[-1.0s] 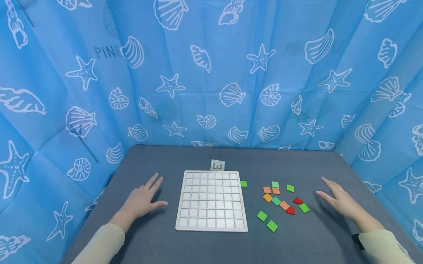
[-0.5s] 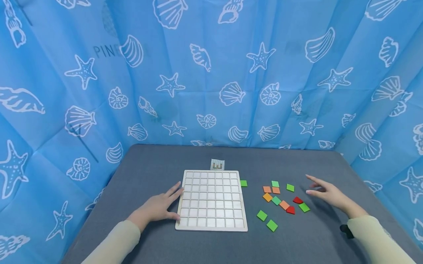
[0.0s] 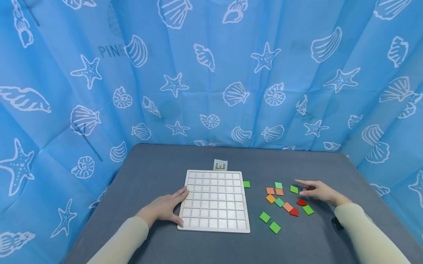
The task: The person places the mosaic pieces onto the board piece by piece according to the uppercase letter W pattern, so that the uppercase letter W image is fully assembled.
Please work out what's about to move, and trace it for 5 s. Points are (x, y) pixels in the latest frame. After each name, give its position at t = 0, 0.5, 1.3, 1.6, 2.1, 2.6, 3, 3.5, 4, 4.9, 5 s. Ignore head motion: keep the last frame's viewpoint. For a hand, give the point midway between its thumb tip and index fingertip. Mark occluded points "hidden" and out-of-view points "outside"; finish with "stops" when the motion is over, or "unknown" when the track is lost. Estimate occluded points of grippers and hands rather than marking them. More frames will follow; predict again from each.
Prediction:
lime green square tile: (294, 189) (294, 189) (295, 189) (297, 189) (295, 183) (280, 179) (270, 178) (258, 182) (248, 182) (233, 186) (233, 187)
right hand: (301, 188) (298, 188) (299, 189) (301, 188) (298, 183) (283, 178) (274, 178) (262, 181) (253, 180) (239, 185) (238, 185)

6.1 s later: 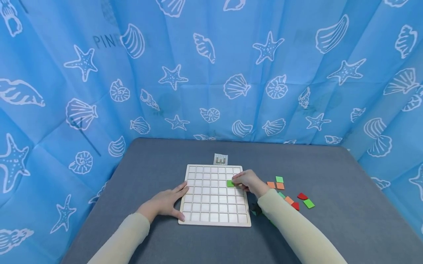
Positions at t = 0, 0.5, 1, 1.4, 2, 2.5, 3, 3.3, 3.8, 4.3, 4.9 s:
salmon orange square tile: (280, 186) (280, 186) (280, 186) (280, 186) (280, 186) (281, 186) (281, 186) (283, 186) (275, 179) (263, 176) (250, 187)
right hand: (236, 180) (252, 175) (274, 173) (284, 185) (285, 186) (286, 188) (288, 188) (289, 187) (279, 180) (268, 175) (256, 185)

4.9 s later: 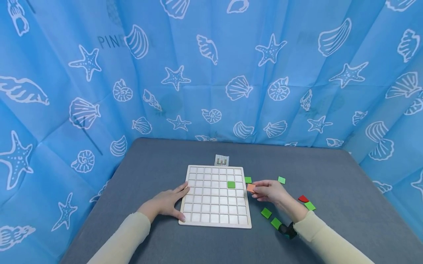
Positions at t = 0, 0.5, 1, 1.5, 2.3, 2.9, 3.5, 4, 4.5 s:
salmon orange square tile: (251, 188) (244, 190) (238, 192) (234, 191) stops
right hand: (257, 187) (249, 189) (244, 190) (240, 190) (238, 191) (238, 192) (253, 183) (272, 181) (283, 193)

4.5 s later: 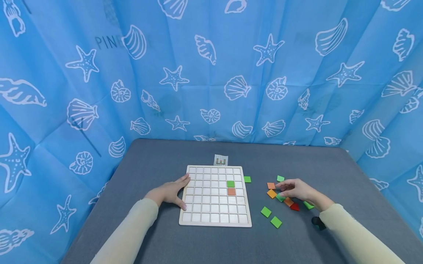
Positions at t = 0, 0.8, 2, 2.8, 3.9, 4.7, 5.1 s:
teal green square tile: (280, 198) (279, 197) (279, 195) (283, 182) (262, 192) (249, 195) (241, 199)
right hand: (282, 192) (283, 197) (282, 196) (285, 185) (267, 191) (254, 194) (246, 196)

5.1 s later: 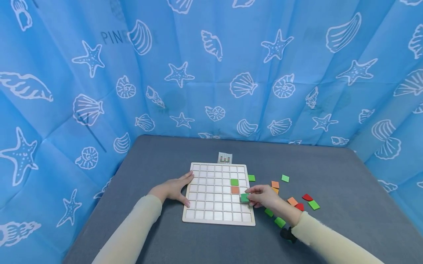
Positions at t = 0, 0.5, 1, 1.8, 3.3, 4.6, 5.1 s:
teal green square tile: (245, 198) (240, 197) (237, 198) stops
right hand: (250, 195) (245, 196) (242, 195) (243, 196) (289, 181) (311, 196) (313, 197)

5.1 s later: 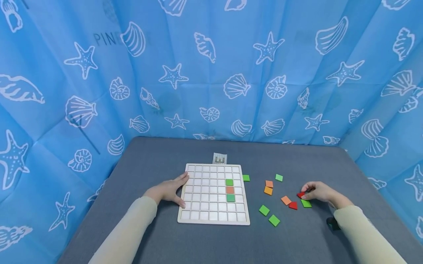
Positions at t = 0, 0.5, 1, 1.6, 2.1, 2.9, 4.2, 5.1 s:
red mosaic tile: (301, 194) (299, 187) (297, 179) (279, 185) (264, 191) (248, 198) (233, 206) (230, 206)

